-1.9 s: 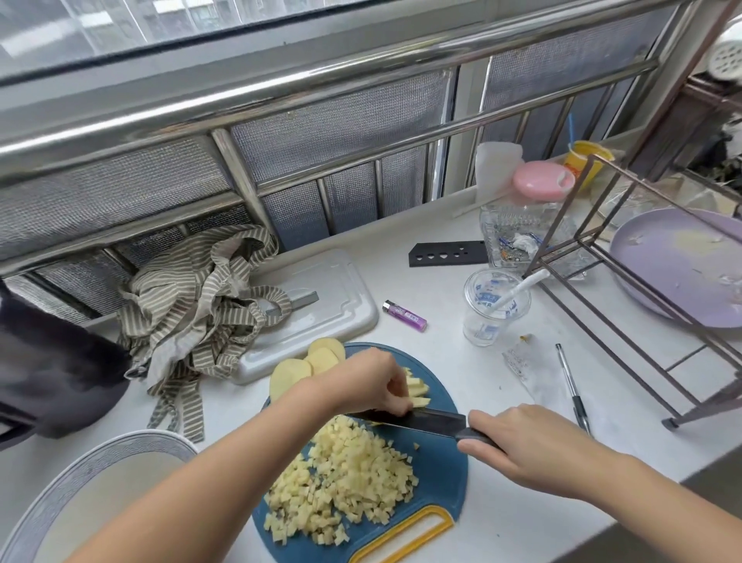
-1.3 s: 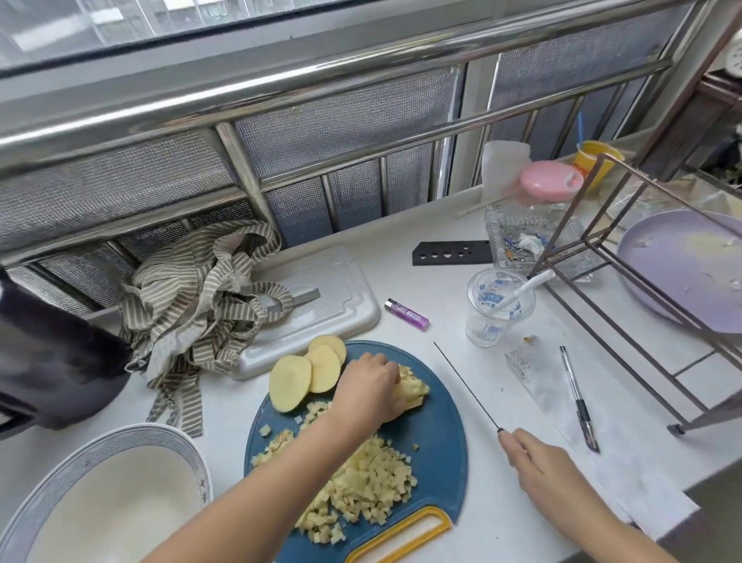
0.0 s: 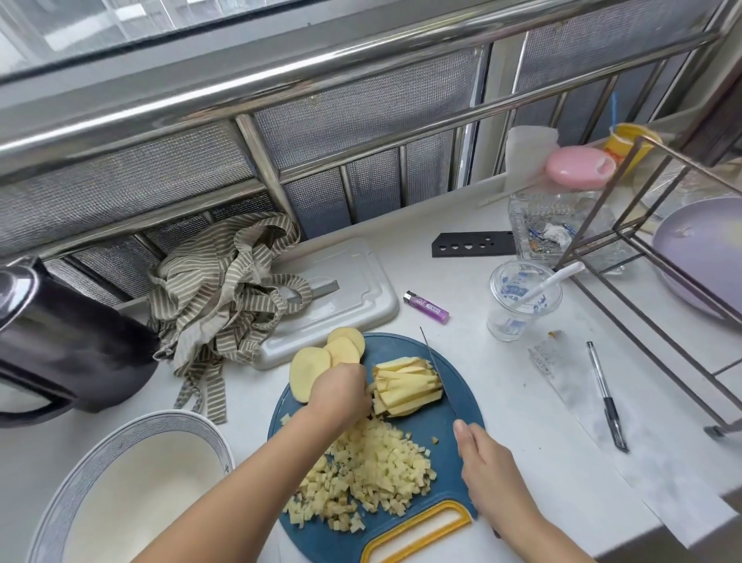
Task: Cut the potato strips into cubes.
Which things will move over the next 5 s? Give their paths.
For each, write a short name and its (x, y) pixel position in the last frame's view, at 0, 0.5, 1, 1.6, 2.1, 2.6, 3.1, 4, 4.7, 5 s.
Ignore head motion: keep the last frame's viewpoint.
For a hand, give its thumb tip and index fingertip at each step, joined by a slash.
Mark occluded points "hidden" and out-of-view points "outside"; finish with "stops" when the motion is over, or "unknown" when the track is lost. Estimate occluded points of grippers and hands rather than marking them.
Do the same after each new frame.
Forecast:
bunch of potato strips: (405, 385) (410, 386) (413, 382) (408, 383) (411, 381) (418, 380) stops
left hand: (364, 390)/(358, 390) (373, 363)/(380, 373) (431, 410)/(401, 335) (421, 407)/(370, 354) (438, 401)/(381, 344) (435, 405)/(406, 372) (424, 406)/(403, 371) (425, 408)/(405, 376) (426, 412)/(400, 385) (426, 414)/(399, 390)
right hand: (455, 420)/(467, 459) (457, 423)/(467, 462) (460, 422)/(468, 464) (456, 422)/(459, 463) (458, 422)/(463, 463) (472, 429)/(482, 467) (462, 433)/(475, 472) (468, 413)/(476, 456) (459, 435)/(467, 477) (469, 428)/(477, 472)

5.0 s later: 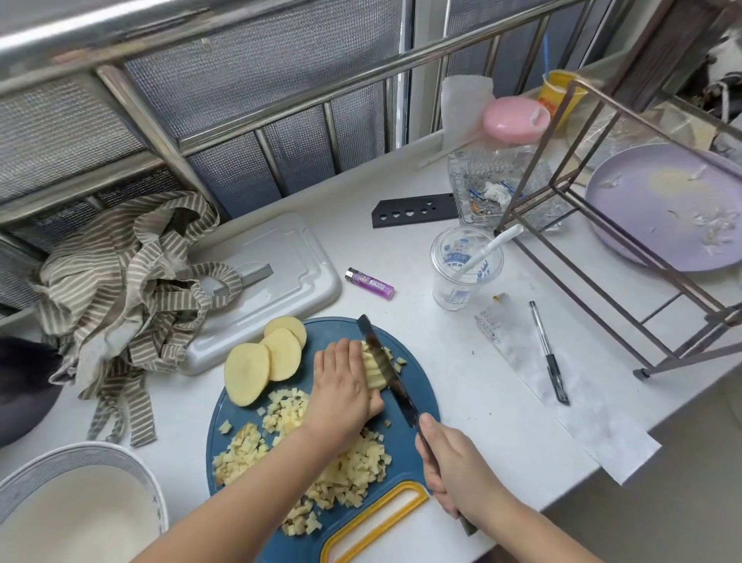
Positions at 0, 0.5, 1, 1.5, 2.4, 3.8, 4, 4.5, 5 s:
black kitchen knife: (397, 385) (390, 382) (386, 379) (394, 376) (375, 389) (380, 372) (380, 372) (378, 370) (376, 366)
left hand: (377, 398)/(349, 375) (376, 398)/(349, 375) (375, 400)/(348, 377) (376, 381)/(350, 337) (371, 391)/(342, 338) (370, 392)/(337, 366) (373, 398)/(342, 375) (371, 390)/(345, 335) (373, 392)/(347, 345)
right hand: (419, 411)/(430, 454) (411, 411)/(424, 449) (403, 404)/(418, 445) (416, 399)/(422, 442) (400, 425)/(412, 461) (402, 394)/(420, 431) (401, 393)/(421, 429) (398, 386)/(419, 426) (397, 384)/(412, 424)

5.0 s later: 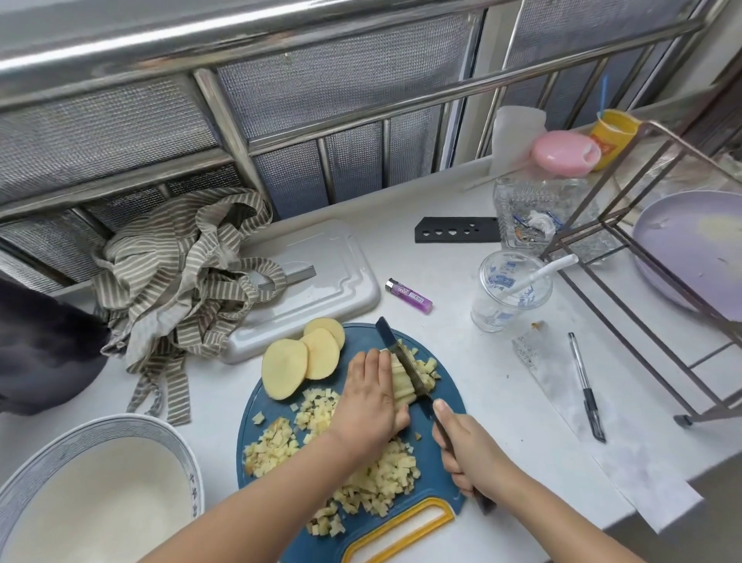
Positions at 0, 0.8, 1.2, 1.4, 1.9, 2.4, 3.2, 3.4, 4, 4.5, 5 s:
black kitchen knife: (414, 377) (408, 391) (406, 389) (403, 386) (399, 389) (407, 380) (398, 392) (398, 388) (393, 381) (405, 385) (393, 395)
bunch of potato strips: (399, 380) (393, 386) (394, 383) (393, 384) (394, 385) (393, 387) (389, 389) (388, 387) (387, 388) (387, 388) (382, 392)
left hand: (408, 402)/(382, 353) (403, 409)/(377, 346) (401, 395)/(375, 344) (402, 394)/(374, 345) (405, 403)/(376, 349) (404, 398)/(377, 340) (400, 408)/(364, 370) (401, 407)/(368, 357) (399, 405)/(371, 349) (401, 407)/(369, 352) (399, 405)/(363, 351)
right hand: (434, 397)/(446, 440) (429, 420)/(448, 463) (425, 415)/(439, 463) (422, 411)/(437, 461) (416, 407)/(427, 454) (423, 396)/(432, 439) (419, 421)/(429, 466) (418, 420)/(430, 465) (412, 398)/(423, 439) (429, 410)/(441, 453) (417, 418)/(433, 463)

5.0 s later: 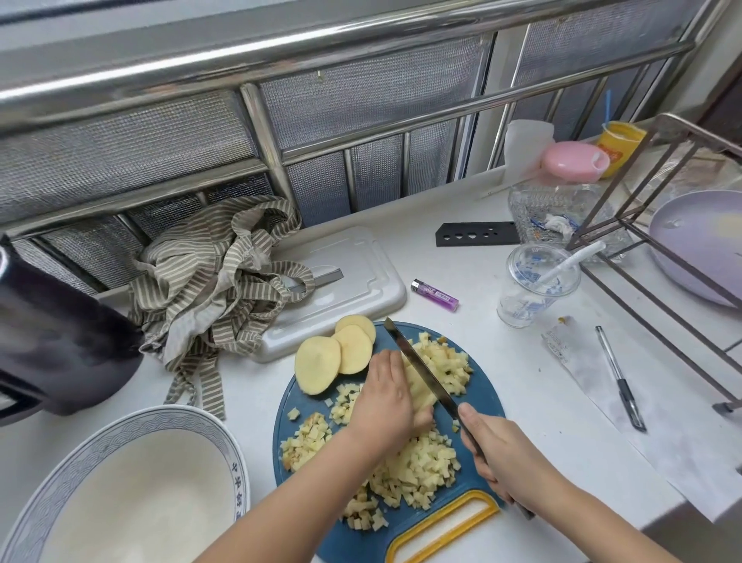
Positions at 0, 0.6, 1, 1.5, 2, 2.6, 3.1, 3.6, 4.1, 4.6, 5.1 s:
black kitchen knife: (432, 382) (428, 380) (423, 376) (434, 378) (433, 376) (430, 380) (424, 381) (421, 371) (440, 371) (429, 372) (429, 373)
left hand: (437, 394)/(395, 346) (425, 396)/(396, 345) (425, 398)/(394, 346) (435, 389)/(391, 346) (437, 395)/(391, 357) (426, 388)/(388, 358) (426, 386)/(390, 344) (422, 391)/(391, 339) (427, 433)/(385, 384) (432, 441)/(392, 384) (429, 387)/(393, 338)
right hand: (458, 403)/(477, 448) (448, 399)/(469, 445) (438, 391)/(458, 435) (453, 386)/(469, 430) (459, 393)/(474, 438) (456, 397)/(476, 441) (445, 393)/(465, 436) (440, 383)/(455, 428) (466, 387)/(481, 433) (455, 390)/(474, 436) (456, 392)/(474, 435)

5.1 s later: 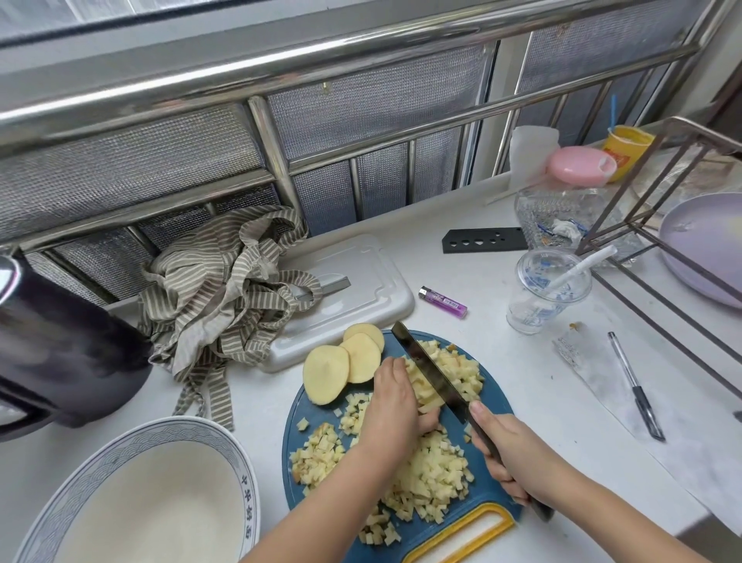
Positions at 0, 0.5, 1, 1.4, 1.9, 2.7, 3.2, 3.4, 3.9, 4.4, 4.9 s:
left hand: (440, 395)/(402, 346) (438, 401)/(409, 368) (437, 399)/(407, 368) (436, 400)/(407, 364) (434, 403)/(409, 368) (432, 407)/(404, 353) (429, 405)/(403, 356) (431, 405)/(403, 355) (431, 398)/(400, 351) (430, 401)/(403, 357) (432, 397)/(395, 349)
right hand: (468, 401)/(487, 445) (465, 390)/(490, 439) (464, 390)/(489, 439) (460, 395)/(485, 443) (446, 393)/(466, 437) (458, 397)/(475, 448) (456, 403)/(470, 455) (455, 405)/(470, 455) (451, 406)/(466, 453) (449, 404)/(469, 448) (456, 406)/(476, 457)

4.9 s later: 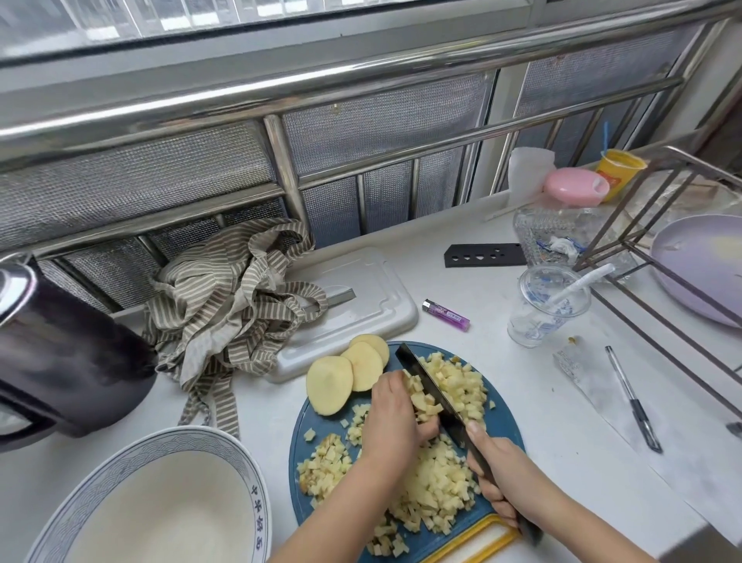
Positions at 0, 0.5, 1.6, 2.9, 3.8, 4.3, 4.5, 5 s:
black kitchen knife: (438, 399) (448, 404) (427, 400) (428, 399) (442, 406) (459, 412) (478, 443) (458, 436)
bunch of potato strips: (421, 402) (422, 400) (414, 402) (416, 400) (435, 415) hidden hidden hidden
left hand: (438, 408)/(401, 360) (443, 408)/(403, 360) (433, 415)/(405, 378) (431, 409)/(400, 368) (436, 405)/(428, 403) (448, 368)/(424, 335) (468, 413)/(428, 370) (435, 402)/(404, 371)
right hand: (463, 418)/(483, 468) (473, 423)/(496, 473) (452, 424)/(468, 475) (452, 415)/(473, 459) (464, 418)/(486, 465) (479, 426)/(516, 471) (476, 457)/(513, 472) (469, 461)/(487, 436)

